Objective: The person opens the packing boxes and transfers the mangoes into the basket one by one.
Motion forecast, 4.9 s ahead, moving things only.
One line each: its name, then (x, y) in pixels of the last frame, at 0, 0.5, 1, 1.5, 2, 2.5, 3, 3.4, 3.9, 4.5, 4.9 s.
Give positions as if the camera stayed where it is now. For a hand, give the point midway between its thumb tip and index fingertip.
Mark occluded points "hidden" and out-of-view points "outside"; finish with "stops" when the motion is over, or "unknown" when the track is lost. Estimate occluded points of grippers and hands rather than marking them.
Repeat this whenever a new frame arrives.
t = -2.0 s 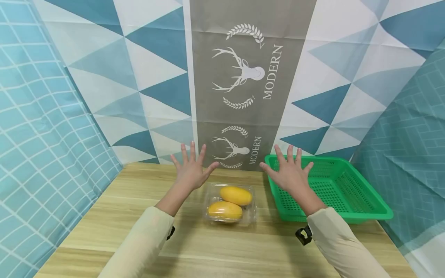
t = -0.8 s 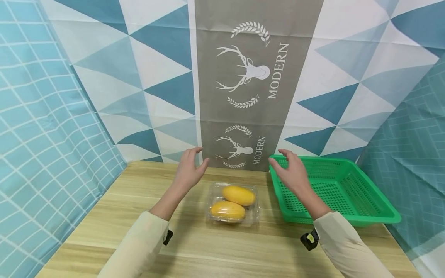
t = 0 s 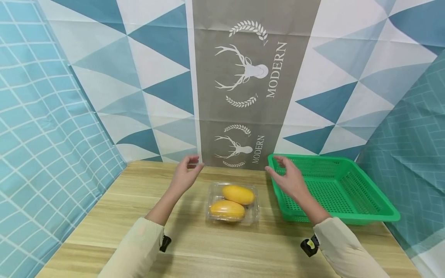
left hand: (197, 161) (196, 168) (196, 176) (197, 181) (199, 186) (201, 189) (202, 191) stops
right hand: (267, 161) (264, 167) (257, 174) (253, 178) (249, 182) (242, 186) (237, 190) (234, 192) (221, 197) (212, 203) (208, 207)

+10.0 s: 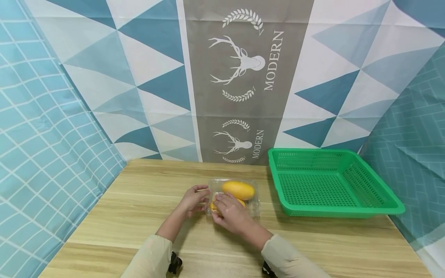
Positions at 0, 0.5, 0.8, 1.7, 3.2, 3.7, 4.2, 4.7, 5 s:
right hand: (209, 211) (217, 209) (227, 207) (238, 208) stops

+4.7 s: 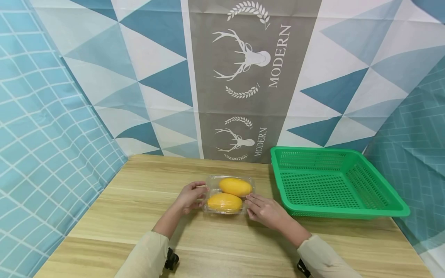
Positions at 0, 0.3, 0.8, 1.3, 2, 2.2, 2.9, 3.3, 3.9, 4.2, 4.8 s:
left hand: (203, 187) (203, 187) (203, 186) (201, 184) (201, 178) (199, 176) (196, 174) (196, 170) (199, 168) stops
right hand: (244, 206) (243, 207) (252, 202) (251, 200) (250, 189) (250, 183) (251, 173) (250, 171) (250, 168) stops

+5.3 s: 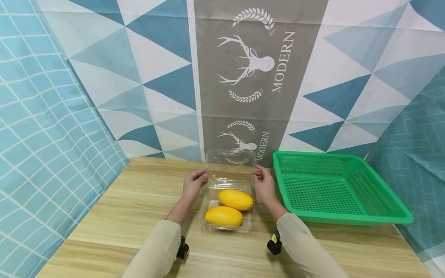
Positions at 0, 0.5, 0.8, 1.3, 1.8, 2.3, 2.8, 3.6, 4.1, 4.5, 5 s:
left hand: (202, 173) (203, 175) (203, 176) (205, 177) (204, 178) (204, 179) (204, 180) (205, 182) (204, 182) (201, 183) (201, 187)
right hand: (251, 171) (252, 173) (251, 173) (252, 176) (251, 177) (251, 179) (251, 180) (250, 183) (251, 183) (254, 185) (254, 186)

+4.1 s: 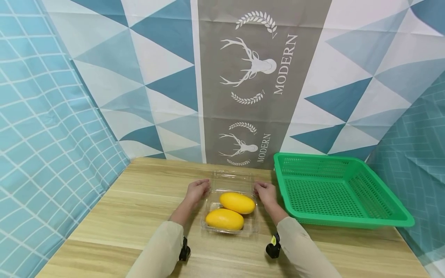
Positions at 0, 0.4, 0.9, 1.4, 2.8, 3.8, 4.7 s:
left hand: (205, 183) (202, 184) (202, 188) (203, 192) (204, 195) stops
right hand: (252, 185) (255, 186) (255, 187) (252, 188) (233, 194) (227, 201) (227, 201)

